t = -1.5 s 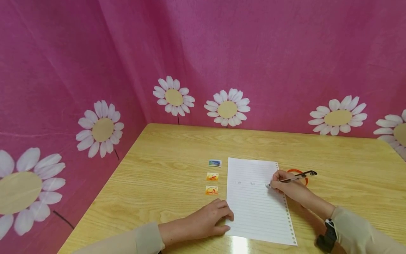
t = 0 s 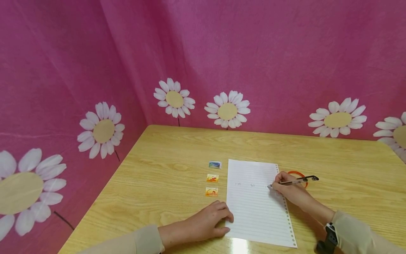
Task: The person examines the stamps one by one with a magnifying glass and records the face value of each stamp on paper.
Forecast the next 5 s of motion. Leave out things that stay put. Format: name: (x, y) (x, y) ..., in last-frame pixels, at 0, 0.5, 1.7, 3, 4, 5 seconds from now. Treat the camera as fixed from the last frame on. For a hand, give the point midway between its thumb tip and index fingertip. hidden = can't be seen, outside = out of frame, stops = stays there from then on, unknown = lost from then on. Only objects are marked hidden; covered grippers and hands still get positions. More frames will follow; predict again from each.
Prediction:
black and clear pen: (294, 182) (295, 182) (296, 183) (298, 184) (308, 186) (339, 187)
right hand: (274, 182) (273, 183) (274, 183) (273, 181) (282, 180) (308, 176)

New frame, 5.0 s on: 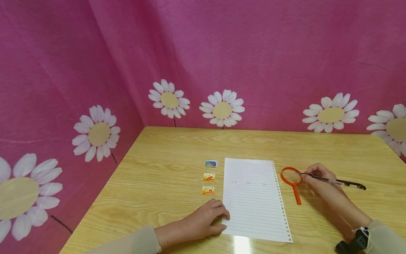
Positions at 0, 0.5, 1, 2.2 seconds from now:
black and clear pen: (332, 181) (341, 180) (348, 182) (334, 194)
right hand: (302, 172) (309, 168) (315, 170) (317, 168)

